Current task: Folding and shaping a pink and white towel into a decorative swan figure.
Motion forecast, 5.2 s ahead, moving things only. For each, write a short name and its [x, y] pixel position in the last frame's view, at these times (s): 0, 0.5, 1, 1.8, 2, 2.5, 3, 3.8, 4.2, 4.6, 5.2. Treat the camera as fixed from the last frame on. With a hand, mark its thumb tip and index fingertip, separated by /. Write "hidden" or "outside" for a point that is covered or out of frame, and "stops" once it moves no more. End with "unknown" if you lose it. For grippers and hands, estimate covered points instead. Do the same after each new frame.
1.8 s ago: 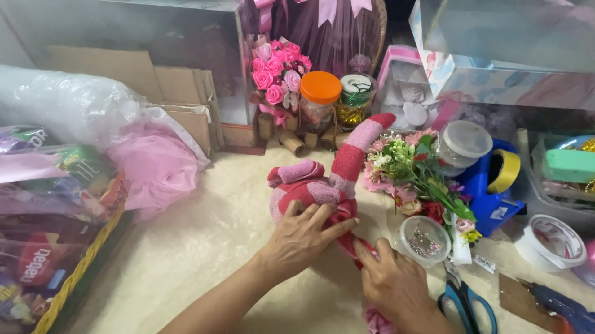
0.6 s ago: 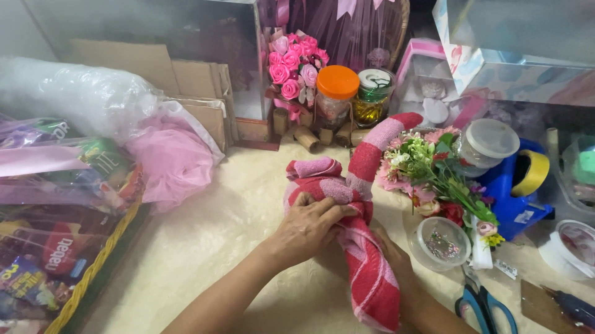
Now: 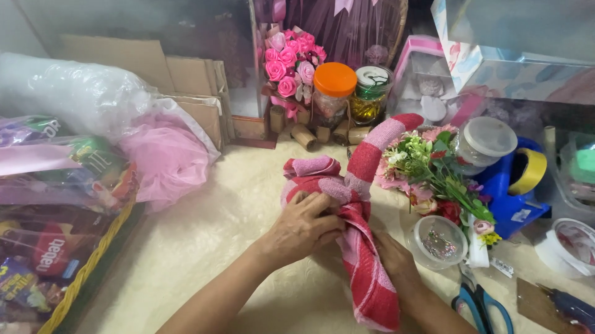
red and pink striped towel: [351, 212] [354, 220] [351, 221] [348, 220] [346, 219] [340, 217] [334, 217] [332, 216] [325, 218] [322, 218] [328, 220]
left hand: [344, 231]/[342, 227] [332, 249]/[328, 243] [331, 253]/[326, 249] [334, 242]/[338, 233] [329, 233]/[329, 225] [323, 229]/[323, 225] [322, 238]/[324, 231] [320, 249]/[328, 237] [308, 243]/[322, 228] [313, 240]/[320, 221] [317, 234]/[328, 220]
right hand: [362, 253]/[363, 232] [380, 245]/[376, 229] [382, 245]/[367, 239] [369, 281]/[364, 228] [381, 305]/[360, 276] [387, 313]/[378, 302] [354, 250]/[344, 225] [346, 243]/[340, 225] [349, 239]/[344, 231] [348, 235]/[346, 228] [358, 231]/[361, 227]

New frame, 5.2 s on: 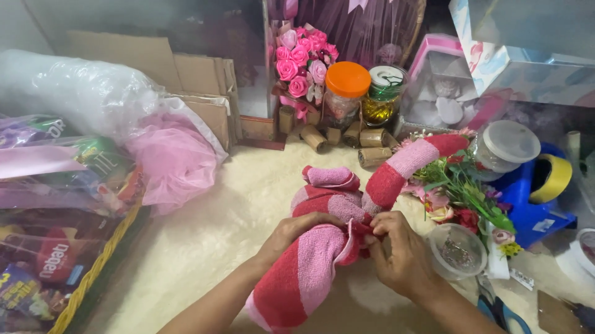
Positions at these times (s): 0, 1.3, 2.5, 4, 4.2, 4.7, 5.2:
red and pink striped towel: [340, 226] [364, 240] stops
left hand: [329, 241]/[341, 227] [351, 250]/[359, 246] [349, 250]/[354, 243] [347, 258]/[356, 251] [348, 255]/[354, 244] [352, 255]/[355, 252] [340, 252]/[346, 246]
right hand: [371, 237]/[375, 234] [393, 268]/[388, 246] [382, 276]/[377, 247] [398, 272]/[396, 276] [402, 281]/[383, 272] [372, 286]/[375, 244] [398, 278]/[397, 274]

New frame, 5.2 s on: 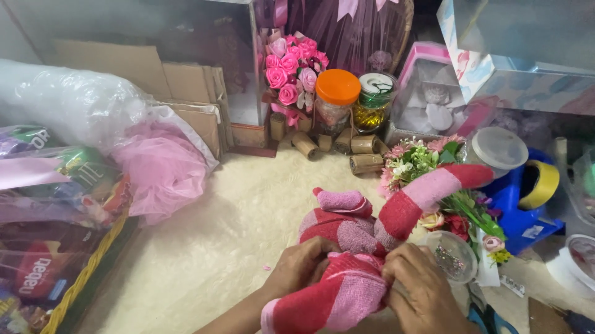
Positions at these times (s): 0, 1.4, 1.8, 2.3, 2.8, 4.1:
red and pink striped towel: [353, 249] [365, 253] [362, 253] [366, 254] [364, 251] [358, 252]
left hand: [330, 261]/[336, 255] [350, 272]/[363, 260] [350, 254]/[359, 248] [343, 267]/[376, 238] [362, 252]/[367, 234] [360, 255]/[352, 256]
right hand: [387, 288]/[386, 283] [373, 260]/[364, 247] [385, 258]/[367, 244] [380, 254]/[369, 240] [392, 262]/[376, 233] [442, 277]/[421, 245]

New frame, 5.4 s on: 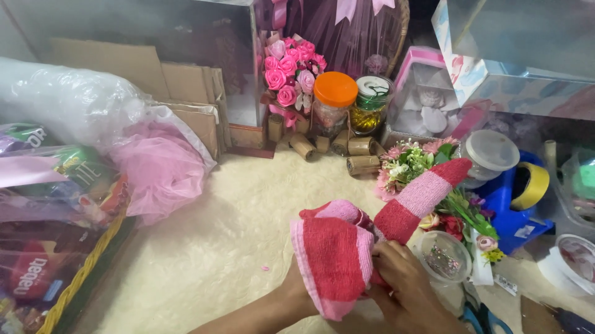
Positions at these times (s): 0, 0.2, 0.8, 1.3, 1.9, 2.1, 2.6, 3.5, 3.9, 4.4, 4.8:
red and pink striped towel: [351, 249] [353, 254] [360, 258] [364, 255] [371, 253] [368, 253] [367, 253] [367, 252] [374, 253] stops
left hand: [360, 281]/[360, 244] [364, 282]/[362, 243] [361, 263]/[366, 243] [359, 258]/[368, 244] [363, 252]/[370, 240] [358, 256]/[367, 241] [355, 253]/[359, 244] [355, 255]/[359, 246] [352, 278]/[368, 248] [355, 313]/[364, 295] [358, 288]/[359, 268]
right hand: [363, 277]/[368, 280] [372, 270]/[358, 247] [375, 265]/[364, 250] [372, 266]/[369, 246] [397, 269]/[378, 256] [398, 281]/[377, 258] [402, 282]/[393, 265] [387, 295]/[388, 273] [386, 293]/[392, 264] [394, 303]/[395, 268] [402, 303]/[399, 276]

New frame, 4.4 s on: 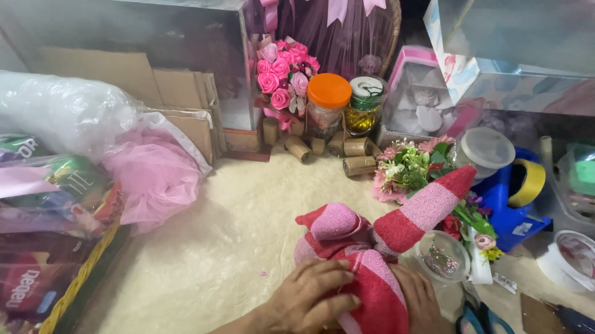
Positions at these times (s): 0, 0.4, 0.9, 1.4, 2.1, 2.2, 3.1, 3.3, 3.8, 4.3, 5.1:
left hand: [349, 315]/[357, 296] [351, 289]/[351, 269] [351, 297]/[357, 267] [353, 281]/[357, 273] [345, 285]/[352, 275] [352, 288]/[349, 277] [391, 318]/[410, 316] [364, 315]/[366, 286] [332, 274]/[352, 273] [344, 287]/[353, 268] [332, 279]/[341, 263]
right hand: [392, 302]/[391, 267] [400, 302]/[396, 275] [395, 300]/[391, 279] [395, 306]/[396, 278] [387, 289]/[386, 275] [392, 290]/[388, 275] [403, 299]/[398, 284] [399, 298]/[407, 281] [392, 297]/[393, 282] [386, 292]/[380, 273] [385, 301]/[383, 282]

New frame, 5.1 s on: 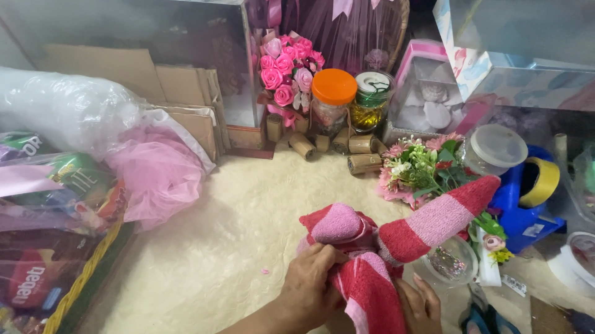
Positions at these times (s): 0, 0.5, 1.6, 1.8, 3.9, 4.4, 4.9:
red and pink striped towel: [368, 258] [369, 259] [365, 259] [363, 258] [368, 256] [361, 246] [357, 239]
left hand: [334, 281]/[344, 265] [340, 284]/[363, 251] [338, 271]/[362, 244] [339, 270]/[361, 242] [341, 263]/[356, 235] [357, 266]/[348, 236] [336, 224]/[329, 247]
right hand: [390, 304]/[388, 284] [404, 286]/[397, 267] [393, 295]/[378, 278] [385, 308]/[376, 293] [418, 320]/[409, 296] [367, 203]/[372, 221] [368, 165]/[339, 175]

